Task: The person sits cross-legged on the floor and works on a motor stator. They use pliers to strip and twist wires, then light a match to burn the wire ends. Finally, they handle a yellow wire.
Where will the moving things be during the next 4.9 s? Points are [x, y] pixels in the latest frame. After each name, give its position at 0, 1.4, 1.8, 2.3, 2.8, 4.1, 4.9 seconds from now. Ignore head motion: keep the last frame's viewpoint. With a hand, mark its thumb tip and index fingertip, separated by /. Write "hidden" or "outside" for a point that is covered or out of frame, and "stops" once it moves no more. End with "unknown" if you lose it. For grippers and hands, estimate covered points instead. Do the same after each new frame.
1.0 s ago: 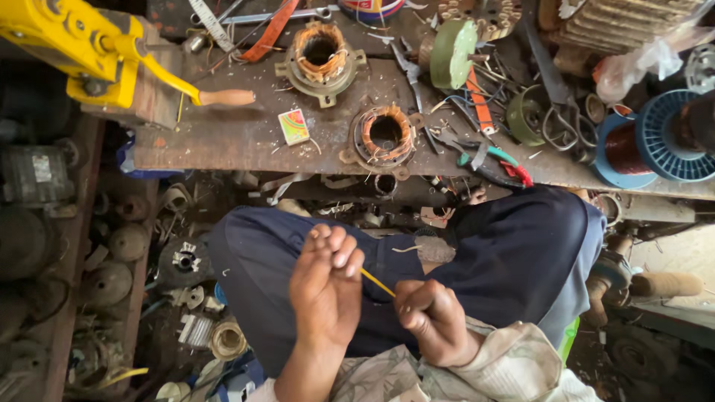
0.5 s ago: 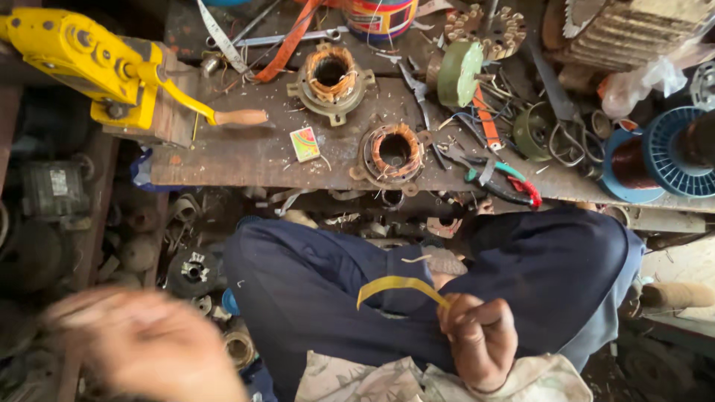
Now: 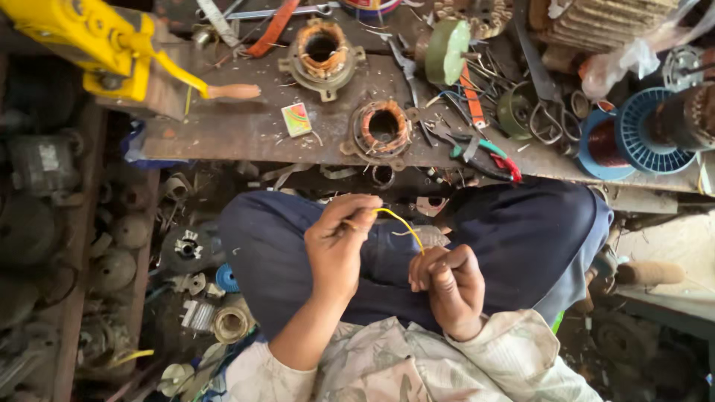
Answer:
thin yellow wire: [404, 223] [408, 238] [390, 267] [390, 274] [354, 212] [381, 197] [384, 201]
left hand: [372, 215]/[373, 204] [373, 212]/[377, 215] [370, 241]/[369, 243] [368, 251]/[361, 256] [350, 188]/[348, 186] [377, 205]/[378, 197] [367, 190]/[360, 189]
right hand: [443, 272]/[442, 275] [454, 233]/[445, 236] [421, 262]/[418, 263] [418, 267]/[412, 269] [369, 216]/[376, 207] [387, 200]/[394, 199] [388, 210]/[390, 209]

